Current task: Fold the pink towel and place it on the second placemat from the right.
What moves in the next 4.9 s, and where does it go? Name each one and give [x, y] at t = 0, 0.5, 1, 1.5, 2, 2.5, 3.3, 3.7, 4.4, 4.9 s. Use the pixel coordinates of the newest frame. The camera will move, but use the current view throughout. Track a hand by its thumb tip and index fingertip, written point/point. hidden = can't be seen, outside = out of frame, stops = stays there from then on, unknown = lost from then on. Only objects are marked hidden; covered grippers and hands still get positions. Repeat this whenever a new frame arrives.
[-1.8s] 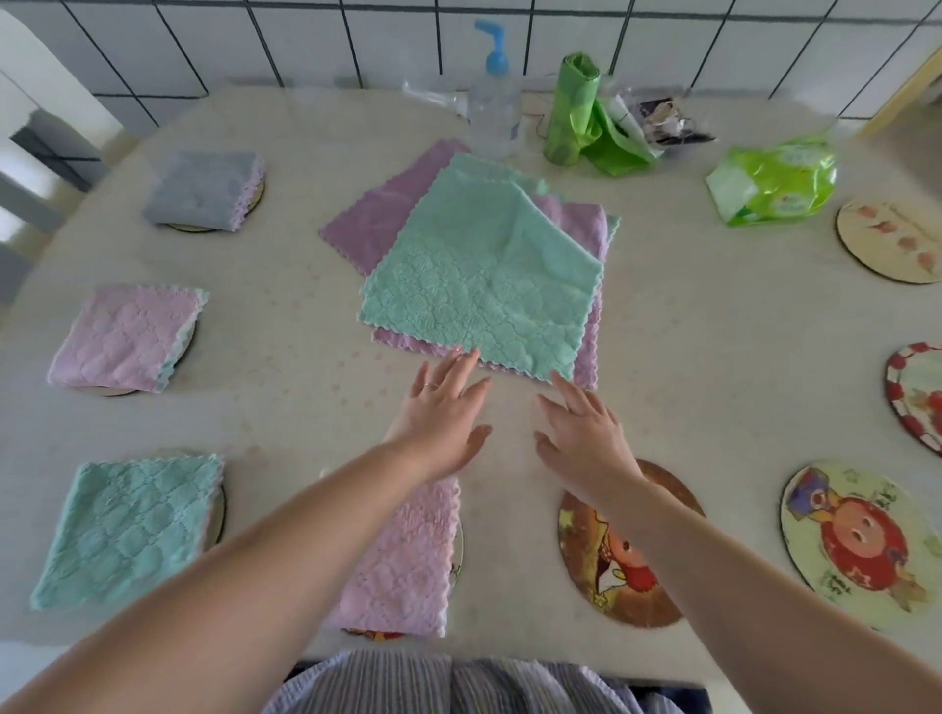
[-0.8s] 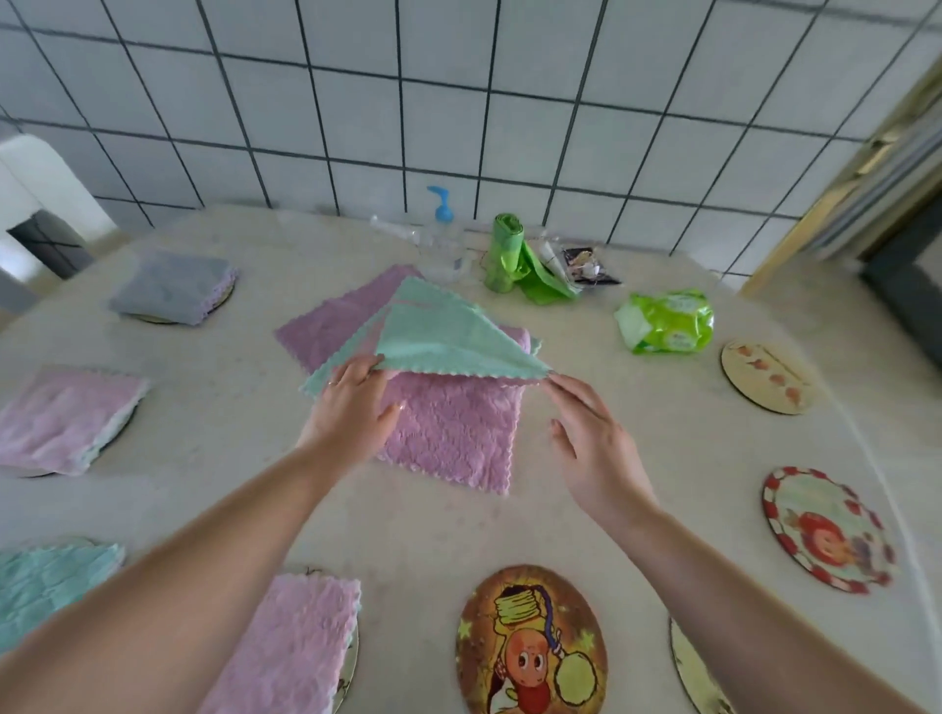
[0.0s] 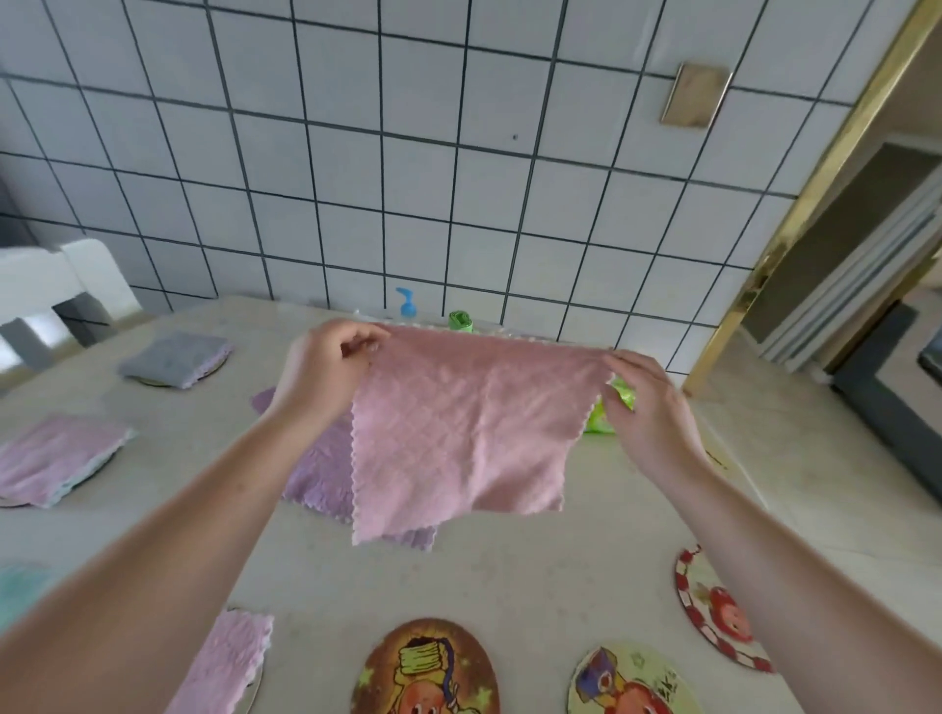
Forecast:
pink and mint green towel: [468, 424] [563, 508] [535, 633] [529, 609] [522, 586] [520, 582] [513, 582] [516, 582] [512, 585] [568, 591]
left hand: [368, 345]/[392, 338] [441, 531]/[469, 521] [441, 694]/[457, 685] [430, 612]/[446, 598] [432, 581]/[435, 543] [433, 573]/[433, 537] [484, 605]/[452, 556] [467, 650]/[479, 598] [513, 640]/[519, 633] [489, 597]/[505, 587]
right hand: [606, 388]/[600, 353] [697, 531]/[674, 494] [665, 663]/[661, 651] [607, 564]/[608, 569] [586, 526]/[586, 532] [584, 517]/[584, 521] [551, 603]/[548, 558] [558, 544]/[552, 520] [501, 537]/[499, 532] [570, 527]/[579, 529]

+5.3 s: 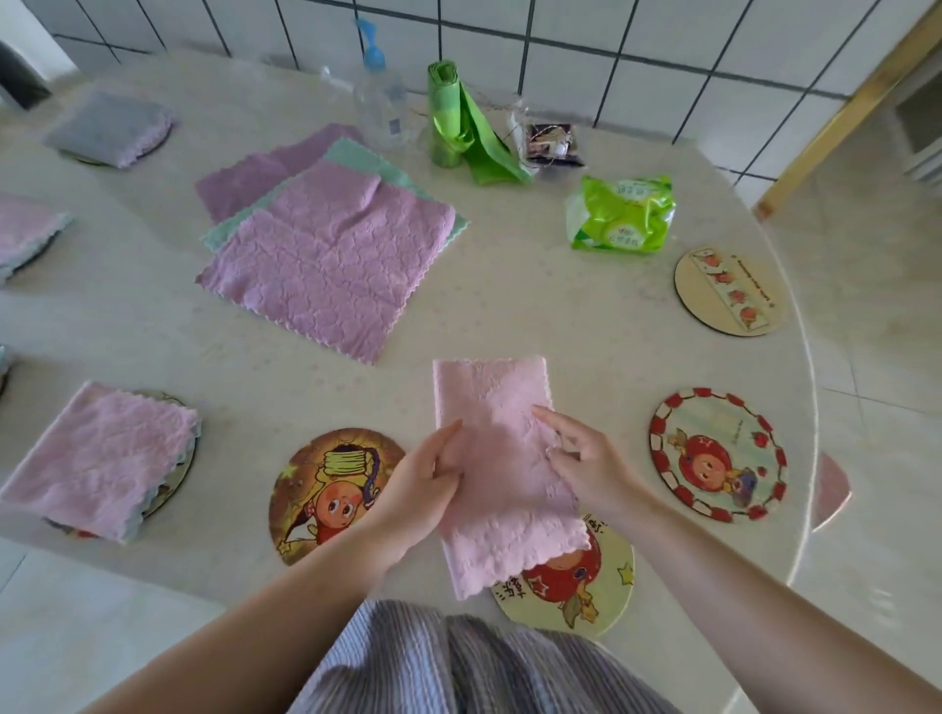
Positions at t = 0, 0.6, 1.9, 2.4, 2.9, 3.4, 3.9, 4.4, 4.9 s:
pink and mint green towel: [503, 468] [513, 462] [516, 423] [514, 404] [515, 402] [516, 399] [511, 402] [514, 404] [502, 405]
left hand: [452, 465]/[464, 414] [449, 495]/[468, 460] [470, 449]/[474, 445] [464, 382]/[464, 400] [477, 399]/[476, 363] [478, 387]/[477, 360] [502, 413]/[496, 376] [451, 383]/[432, 342] [456, 395]/[476, 377]
right hand: [549, 450]/[527, 401] [546, 498]/[558, 436] [568, 448]/[561, 448] [567, 383]/[565, 408] [564, 377]/[561, 386] [571, 370]/[569, 374] [512, 412]/[517, 375] [568, 402]/[581, 362] [547, 409]/[533, 389]

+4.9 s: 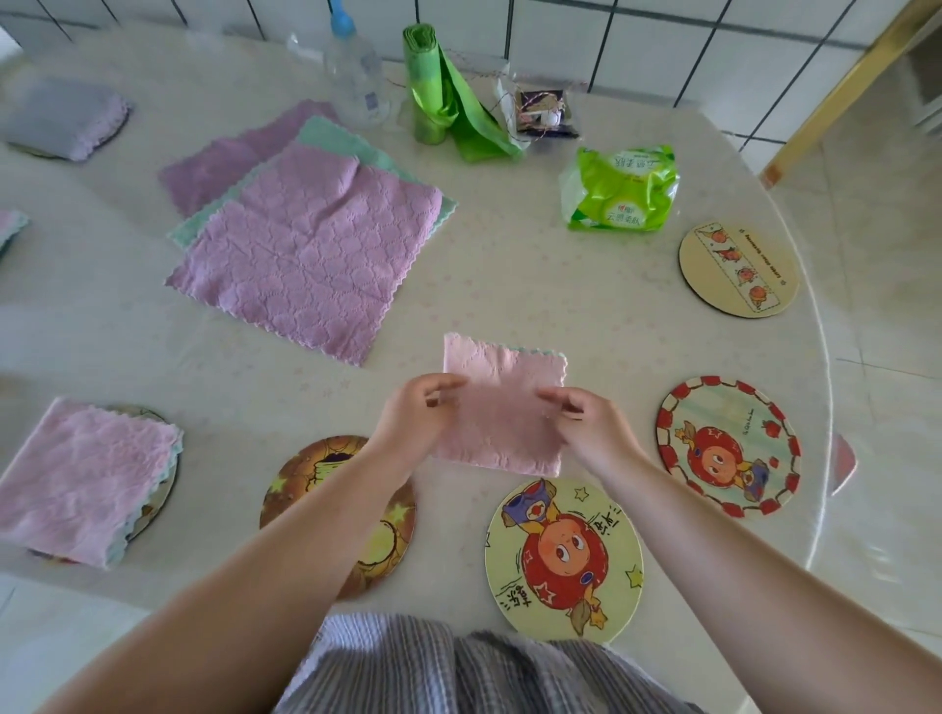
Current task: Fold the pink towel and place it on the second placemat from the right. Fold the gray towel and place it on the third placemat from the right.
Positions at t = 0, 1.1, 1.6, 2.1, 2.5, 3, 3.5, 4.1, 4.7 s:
pink and mint green towel: [500, 405] [339, 513] [332, 499] stops
gray and lilac towel: [309, 250] [309, 250] [309, 250] [309, 250] [308, 241] [313, 231] [358, 232] [563, 195] [596, 363]
left hand: [451, 396]/[471, 377] [275, 502]/[306, 479] [297, 543]/[321, 481] [261, 393]/[267, 355] [284, 376]/[287, 328] [223, 302]/[220, 285] [135, 168]/[169, 145] [369, 10]/outside [468, 392]/[492, 390]
right hand: [548, 408]/[533, 386] [381, 542]/[381, 501] [326, 552]/[362, 493] [322, 418]/[341, 383] [324, 380]/[340, 336] [344, 348]/[359, 298] [469, 276]/[466, 221] [817, 149]/[848, 35] [743, 431]/[742, 394]

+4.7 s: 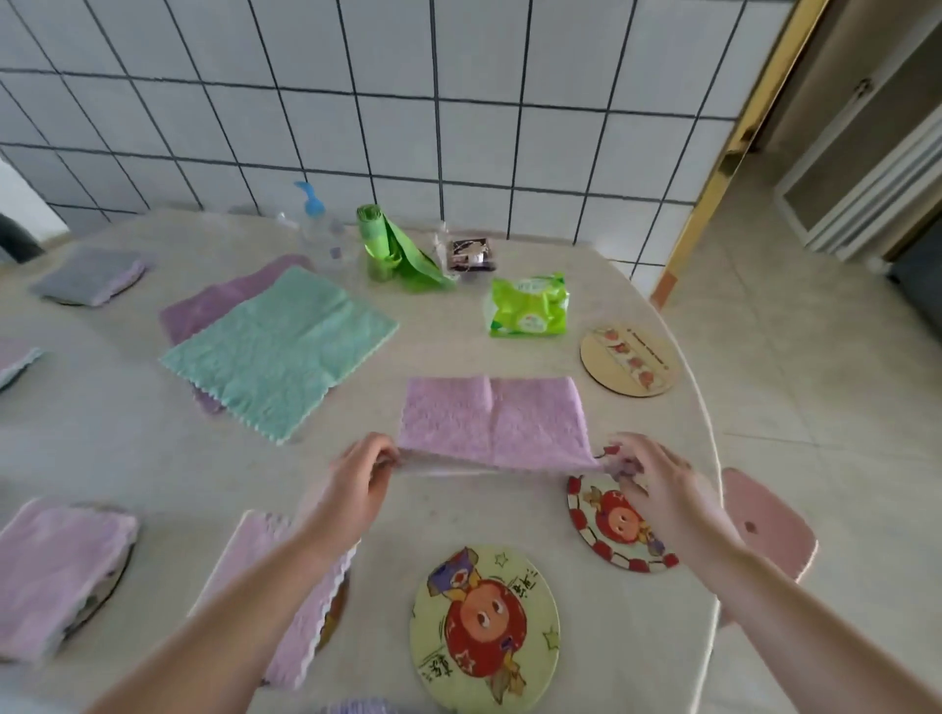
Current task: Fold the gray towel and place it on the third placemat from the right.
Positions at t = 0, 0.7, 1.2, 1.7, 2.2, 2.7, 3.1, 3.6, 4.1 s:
gray and lilac towel: [496, 434] [499, 498] [501, 487] [501, 486] [503, 482] [509, 476] [499, 480] stops
left hand: [386, 464]/[402, 457] [397, 468]/[390, 447] [412, 439]/[407, 417] [415, 432]/[405, 421] [410, 429]/[403, 429] [444, 445]/[434, 423] [501, 519]/[501, 485] [441, 501]/[428, 451] [494, 480]/[481, 431]
right hand: [612, 480]/[607, 449] [597, 470]/[596, 485] [598, 448]/[593, 460] [590, 437]/[596, 443] [597, 433]/[605, 449] [585, 437]/[593, 419] [512, 506]/[513, 473] [569, 501]/[583, 466] [512, 476]/[521, 433]

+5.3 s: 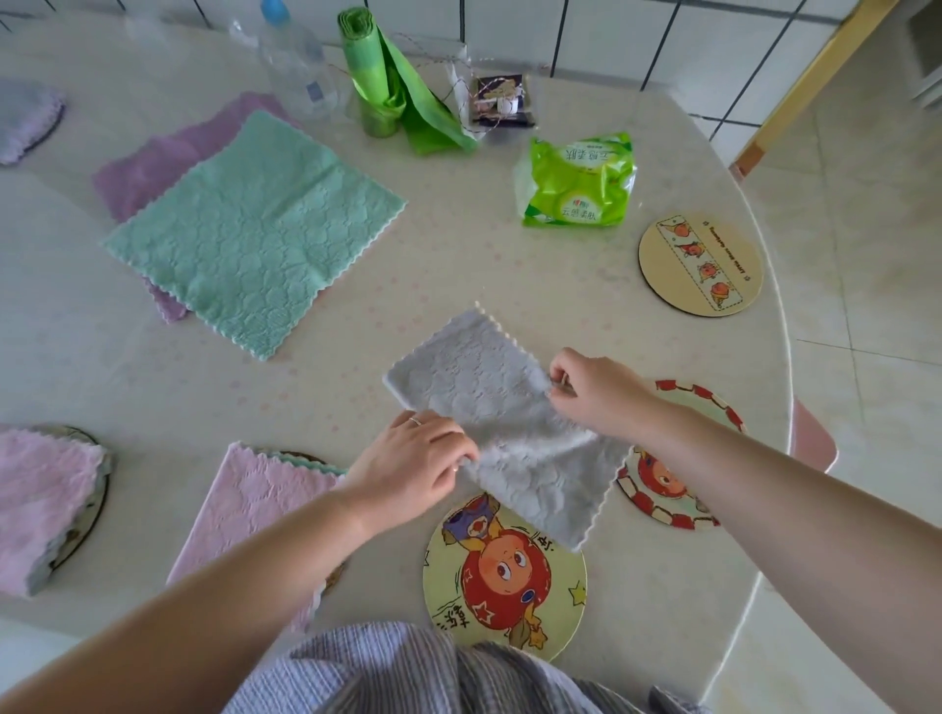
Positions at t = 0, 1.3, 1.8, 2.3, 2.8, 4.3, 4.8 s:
gray and lilac towel: [512, 424] [490, 462] [491, 417] [490, 417] [492, 416] [489, 420] [492, 458]
left hand: [461, 466]/[475, 461] [447, 499]/[457, 443] [447, 431]/[453, 422] [451, 439]/[448, 390] [454, 434]/[438, 381] [427, 453]/[437, 423] [432, 470]/[438, 441]
right hand: [549, 387]/[554, 386] [567, 506]/[546, 476] [543, 412]/[559, 442] [529, 398]/[546, 367] [556, 385]/[556, 390] [544, 449]/[552, 405] [532, 459]/[547, 437]

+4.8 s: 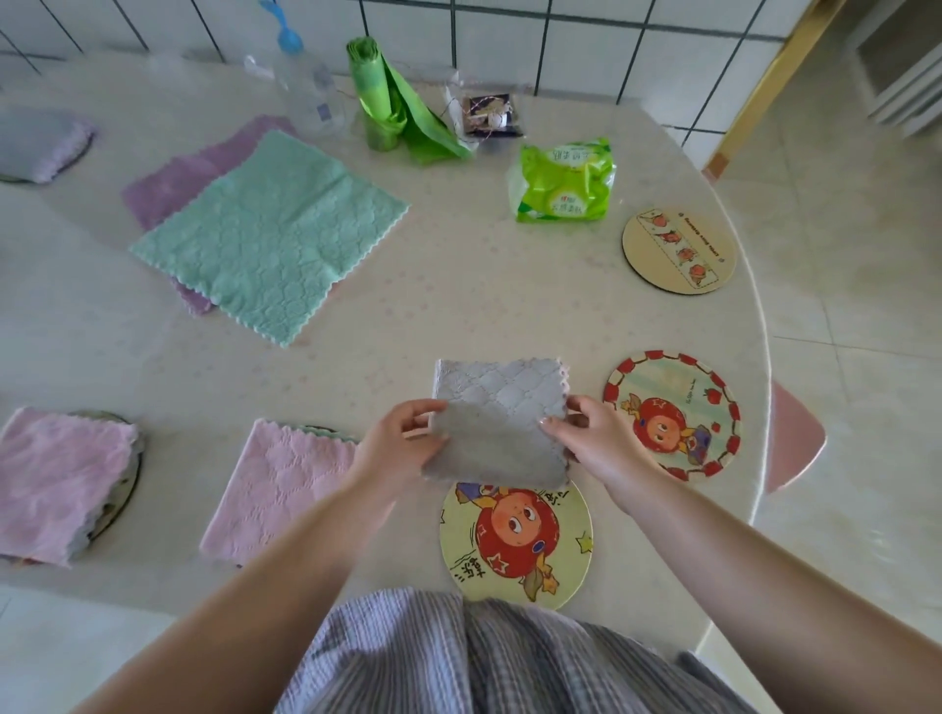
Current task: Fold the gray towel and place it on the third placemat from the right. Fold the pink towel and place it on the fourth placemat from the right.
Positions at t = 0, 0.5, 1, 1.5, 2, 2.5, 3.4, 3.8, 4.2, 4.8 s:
gray and lilac towel: [499, 421] [515, 534] [518, 531] [518, 515] stops
pink and mint green towel: [272, 234] [272, 234] [272, 234] [272, 234] [272, 234] [272, 234] [315, 243] [387, 289] [459, 279] [517, 341]
left hand: [444, 433]/[450, 405] [463, 549]/[478, 500] [467, 538]/[474, 482] [492, 571]/[483, 516] [268, 412]/[287, 403] [253, 356]/[265, 328] [168, 261]/[194, 259] [211, 230]/[177, 200] [287, 183]/[295, 207] [405, 375]/[417, 375]
right hand: [535, 418]/[548, 402] [554, 544]/[563, 515] [571, 528]/[598, 469] [539, 565]/[547, 504] [360, 436]/[353, 423] [249, 371]/[270, 338] [384, 319]/[385, 285] [504, 274]/[500, 243] [621, 176]/[601, 188] [661, 380]/[650, 371]

